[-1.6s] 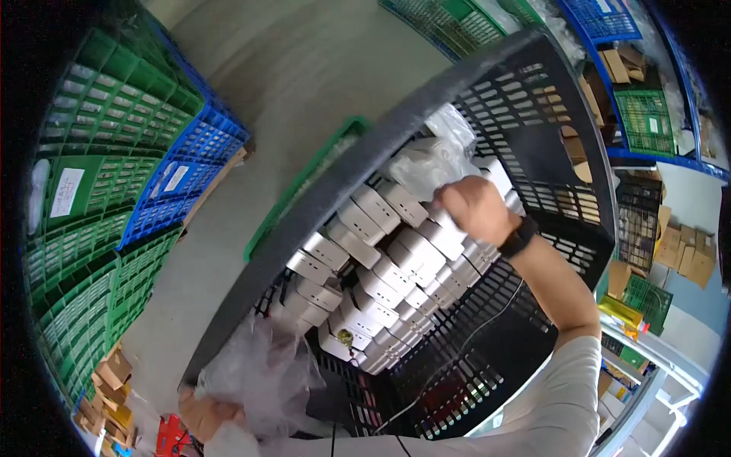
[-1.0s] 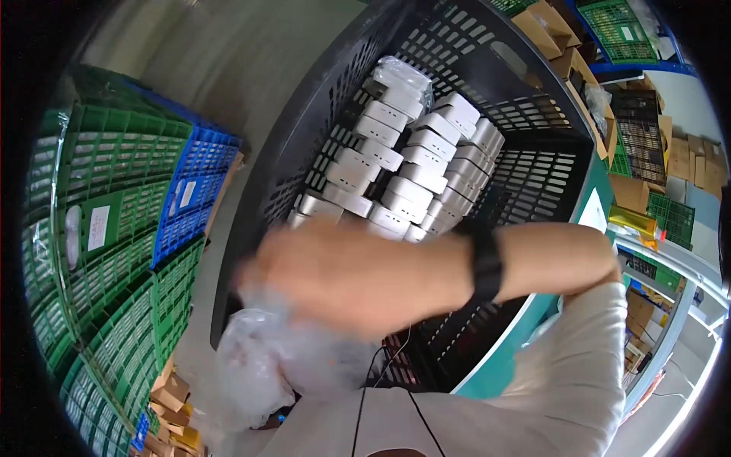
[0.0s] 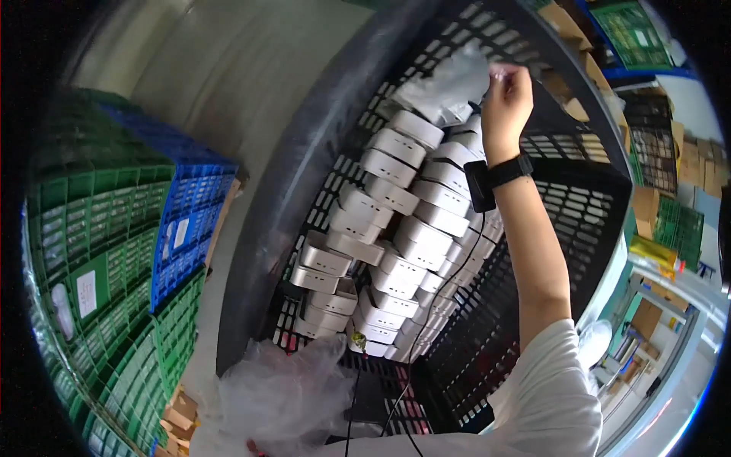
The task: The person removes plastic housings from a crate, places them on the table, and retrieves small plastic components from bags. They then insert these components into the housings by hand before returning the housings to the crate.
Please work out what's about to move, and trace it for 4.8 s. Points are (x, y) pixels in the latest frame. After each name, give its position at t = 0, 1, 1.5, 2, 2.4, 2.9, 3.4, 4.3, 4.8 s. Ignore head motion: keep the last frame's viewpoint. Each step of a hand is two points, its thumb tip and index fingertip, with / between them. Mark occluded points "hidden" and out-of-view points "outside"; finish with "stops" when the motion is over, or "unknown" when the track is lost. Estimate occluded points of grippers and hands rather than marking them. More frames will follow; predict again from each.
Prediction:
crumpled clear plastic bag bundle: (286, 394) outside outside outside outside outside outside (488, 443) (490, 447)
small clear plastic pouch: hidden (582, 401) (582, 401) (582, 401) (582, 401) (582, 401) (576, 371) (506, 442) (487, 443)
left hand: (239, 367)/(237, 362) (474, 444)/(491, 433) outside outside (538, 455)/(532, 455) outside (588, 367)/(594, 364) outside outside
right hand: (492, 64)/(495, 70) outside outside outside outside outside/(510, 453) outside/(494, 451) (496, 443)/(499, 436) (488, 434)/(487, 427)

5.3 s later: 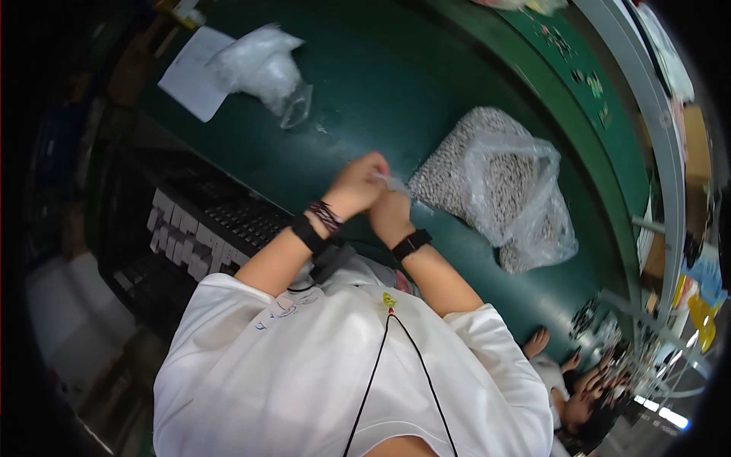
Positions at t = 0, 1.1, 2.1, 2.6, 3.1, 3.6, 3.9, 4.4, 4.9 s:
small clear plastic pouch: (391, 183) (335, 29) stops
white plastic housing: hidden hidden hidden hidden hidden (251, 232) (233, 249) (227, 294) (230, 287)
white plastic housing: hidden hidden hidden hidden hidden (270, 239) (253, 254) (242, 281) (250, 277)
white plastic housing: hidden hidden hidden hidden hidden (280, 247) (265, 259) (254, 271) (263, 267)
white plastic housing: hidden hidden hidden hidden hidden (288, 256) (276, 266) (266, 263) (275, 258)
white plastic housing: hidden hidden hidden hidden hidden (287, 267) (276, 278) (267, 259) (276, 254)
left hand: (376, 178)/(381, 172) (259, 236)/(249, 225) (266, 209)/(262, 209) (262, 215)/(261, 210) (261, 215)/(259, 210) (248, 214)/(243, 211) (225, 237)/(221, 239) (214, 279)/(226, 281) (224, 287)/(231, 283)
right hand: (368, 204)/(372, 183) (284, 260)/(286, 253) unknown

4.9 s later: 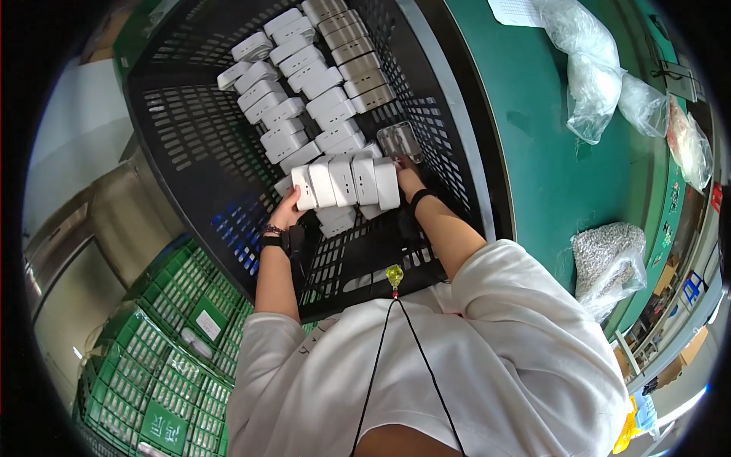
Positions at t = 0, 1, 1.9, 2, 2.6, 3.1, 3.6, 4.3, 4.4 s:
white plastic housing: (303, 187) (185, 162) (555, 275) (552, 273) (565, 278) (567, 259) (557, 229) (566, 245) (566, 245)
white plastic housing: (322, 184) (218, 120) (529, 265) (527, 262) (536, 259) (567, 249) (554, 255) (551, 243) (545, 236)
white plastic housing: (343, 181) (257, 104) (523, 277) (523, 274) (530, 271) (564, 262) (554, 269) (554, 275) (553, 278)
white plastic housing: (364, 179) (310, 102) (527, 293) (526, 290) (533, 288) (562, 284) (556, 290) (560, 298) (560, 301)
white plastic housing: (387, 184) (406, 135) (557, 331) (554, 327) (570, 319) (541, 330) (544, 333) (553, 351) (553, 351)
left hand: (298, 186)/(303, 182) (226, 201)/(200, 157) (562, 300)/(557, 271) (560, 297)/(555, 271) (553, 268)/(550, 248) (571, 266)/(589, 245) (535, 238)/(554, 235) (552, 262)/(565, 246) (549, 252)/(560, 235)
right hand: (391, 160)/(390, 156) (447, 84)/(427, 34) (545, 313)/(542, 302) (541, 310)/(537, 302) (566, 309)/(578, 304) (533, 343)/(533, 345) (530, 336)/(544, 336) (543, 311)/(568, 308) (544, 312)/(568, 309)

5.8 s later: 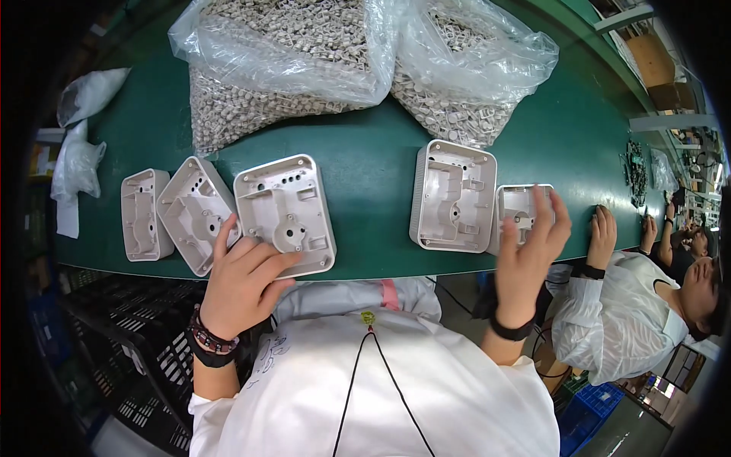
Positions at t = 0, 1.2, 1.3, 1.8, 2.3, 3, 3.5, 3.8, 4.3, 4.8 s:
white plastic housing: (146, 215) (146, 215) (146, 215) (146, 215) (146, 215) (167, 204) stops
white plastic housing: (196, 215) (196, 215) (196, 215) (208, 216) (232, 219) (221, 210) stops
white plastic housing: (284, 217) (347, 191) (353, 188) (298, 203) stops
white plastic housing: (525, 217) (516, 203) (517, 203) (498, 193) (472, 190) (476, 182) (480, 175) stops
left hand: (286, 279)/(292, 264) (313, 253)/(333, 241) (327, 253)/(347, 239) (206, 225)/(186, 205) (225, 215)/(223, 181) (193, 225)/(186, 220) (184, 218)/(182, 213) (143, 206)/(155, 172) (348, 224)/(417, 196) (471, 198)/(501, 212)
right hand: (507, 216)/(543, 184) (493, 232)/(503, 210) (489, 227)/(505, 205) (468, 210)/(486, 181) (437, 195)/(452, 172) (379, 109)/(398, 58) (281, 29)/(286, 19) outside (360, 290)/(367, 276) (480, 235)/(503, 220)

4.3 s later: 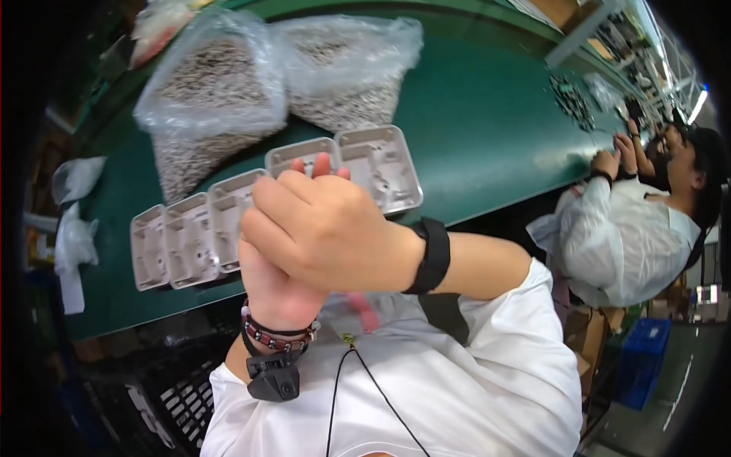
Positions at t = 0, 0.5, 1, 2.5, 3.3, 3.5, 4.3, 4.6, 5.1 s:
handful of small white plastic components: hidden (372, 174) (283, 154) (333, 157) (231, 172) (202, 195) (264, 183) (267, 184) (260, 212)
left hand: (255, 193)/(299, 160) (359, 157)/(385, 153) (265, 115)/(269, 120) (371, 148)/(368, 144) (262, 168)/(255, 149) (222, 179)/(221, 175) (286, 170)/(290, 173) (290, 173)/(291, 183) (283, 205)/(278, 208)
right hand: (270, 236)/(270, 221) (366, 173)/(370, 149) (419, 133)/(427, 121) (379, 152)/(383, 126) (393, 151)/(387, 144) (388, 154)/(381, 149) (301, 192)/(282, 169) (308, 192)/(299, 168) (303, 209)/(292, 190)

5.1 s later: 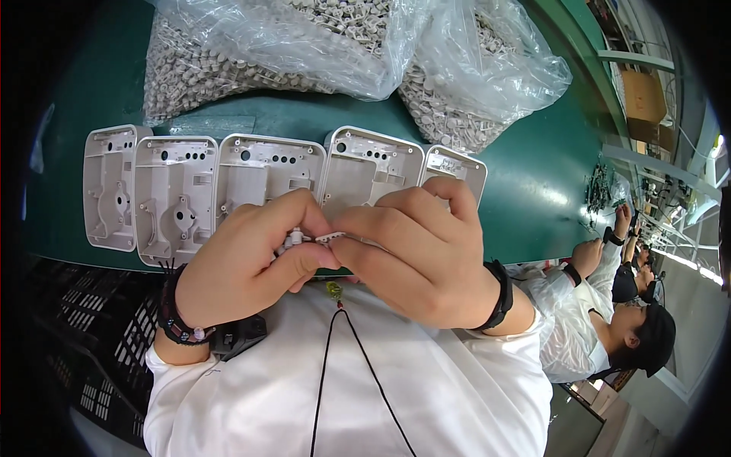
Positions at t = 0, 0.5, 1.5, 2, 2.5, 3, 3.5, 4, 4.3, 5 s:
handful of small white plastic components: (291, 241) (276, 248) (248, 263) (254, 267) (225, 259) (212, 262) (127, 240) (154, 228) (165, 250) (115, 249)
left hand: (328, 253)/(316, 243) (108, 170)/(129, 142) (281, 280)/(287, 208) (290, 308)/(301, 241) (262, 265)/(242, 249) (249, 276)/(231, 256) (101, 240)/(136, 222) (169, 217)/(162, 198) (202, 236)/(189, 187) (133, 223)/(112, 196)
right hand: (350, 261)/(351, 247) (414, 167)/(419, 153) (349, 236)/(334, 210) (300, 267)/(284, 258) (279, 262)/(269, 245) (249, 268)/(242, 251) (292, 159)/(298, 153) (310, 161)/(301, 150) (231, 236)/(210, 220) (195, 154)/(197, 146)

